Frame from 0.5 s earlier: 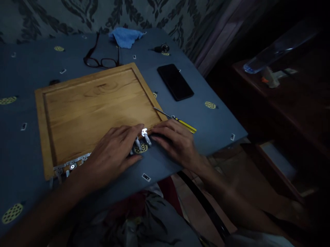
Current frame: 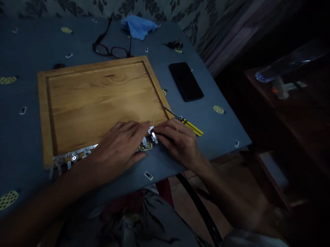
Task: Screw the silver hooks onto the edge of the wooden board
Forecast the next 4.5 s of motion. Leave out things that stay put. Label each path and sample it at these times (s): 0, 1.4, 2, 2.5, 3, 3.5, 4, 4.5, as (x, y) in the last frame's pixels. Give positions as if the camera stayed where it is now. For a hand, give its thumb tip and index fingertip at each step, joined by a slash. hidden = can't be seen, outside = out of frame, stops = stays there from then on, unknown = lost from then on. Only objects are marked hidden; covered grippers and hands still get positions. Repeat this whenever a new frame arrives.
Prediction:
yellow and black screwdriver: (185, 123) (185, 123) (185, 123) (185, 123) (185, 123) (186, 123) (188, 123) (205, 123)
right hand: (154, 133)/(150, 133) (155, 133)/(153, 134) (153, 132)/(153, 134) (151, 132)/(150, 135) (152, 133)/(151, 135) (178, 135)/(180, 125) (195, 138)/(198, 128) (213, 129)/(220, 128)

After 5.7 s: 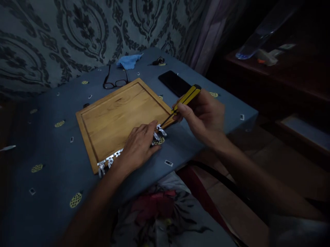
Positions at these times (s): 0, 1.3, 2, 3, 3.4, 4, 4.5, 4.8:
yellow and black screwdriver: (181, 104) (174, 105) (174, 106) (170, 109) (170, 107) (163, 110) (167, 110) (170, 111)
left hand: (158, 144)/(159, 123) (157, 144)/(159, 124) (158, 144)/(159, 124) (158, 146)/(159, 125) (159, 145)/(159, 125) (159, 146)/(159, 126) (163, 143)/(157, 124) (166, 136)/(157, 122)
right hand: (174, 105)/(182, 109) (165, 110)/(176, 111) (166, 109)/(170, 108) (157, 116)/(168, 114) (163, 111)/(165, 104) (156, 117)/(157, 109) (153, 117)/(171, 113) (156, 116)/(172, 112)

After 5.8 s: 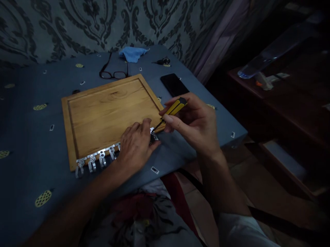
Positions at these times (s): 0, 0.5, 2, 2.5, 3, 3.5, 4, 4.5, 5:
yellow and black screwdriver: (171, 113) (172, 113) (174, 117) (172, 122) (168, 122) (168, 122) (178, 119) (176, 119) (170, 122)
right hand: (159, 117)/(165, 110) (161, 118)/(167, 112) (163, 118)/(171, 116) (158, 128)/(167, 122) (158, 124)/(165, 118) (156, 125)/(163, 120) (173, 113)/(178, 119) (169, 117)/(175, 120) (158, 126)/(164, 122)

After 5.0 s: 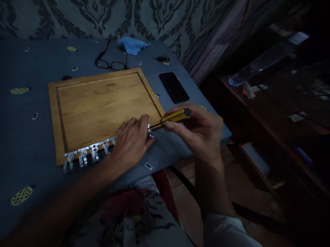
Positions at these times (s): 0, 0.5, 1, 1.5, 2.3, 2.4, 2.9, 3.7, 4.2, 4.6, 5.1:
yellow and black screwdriver: (172, 118) (182, 113) (178, 114) (171, 115) (170, 116) (170, 116) (171, 115) (177, 119) (174, 118) (177, 116) (172, 113)
left hand: (148, 136)/(147, 122) (148, 136)/(147, 124) (148, 136)/(147, 124) (148, 136)/(148, 122) (136, 124)/(144, 114) (134, 124)/(144, 113) (145, 131)/(148, 119) (148, 125)/(146, 120) stops
right hand: (160, 121)/(164, 118) (176, 113)/(182, 116) (173, 111)/(177, 118) (160, 114)/(171, 121) (159, 118)/(171, 119) unknown

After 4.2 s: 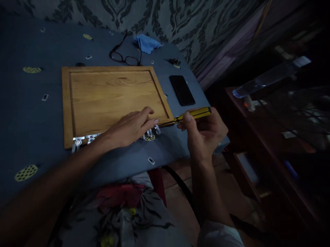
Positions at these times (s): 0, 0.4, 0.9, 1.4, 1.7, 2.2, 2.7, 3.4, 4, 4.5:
yellow and black screwdriver: (187, 116) (189, 115) (186, 111) (186, 109) (186, 108) (185, 111) (187, 110) (183, 107) stops
right hand: (183, 112)/(186, 116) (186, 110)/(189, 116) (182, 107)/(186, 114) (181, 102)/(186, 110) (182, 102)/(185, 110) (180, 107)/(184, 115) (181, 107)/(185, 114) (174, 109)/(176, 100) (172, 105)/(176, 102) (179, 106)/(182, 93)

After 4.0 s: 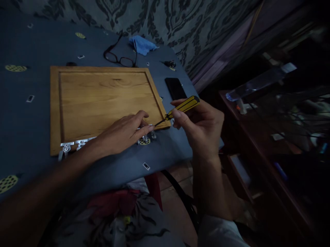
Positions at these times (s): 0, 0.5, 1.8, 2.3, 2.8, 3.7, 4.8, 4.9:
yellow and black screwdriver: (179, 110) (179, 110) (185, 111) (182, 110) (180, 110) (178, 115) (176, 119) (174, 121)
right hand: (166, 109)/(171, 106) (174, 110)/(177, 97) (183, 108)/(179, 107) (175, 113)/(178, 106) (171, 114)/(178, 100) (174, 116)/(181, 90) (173, 121)/(174, 99) (172, 124)/(173, 102)

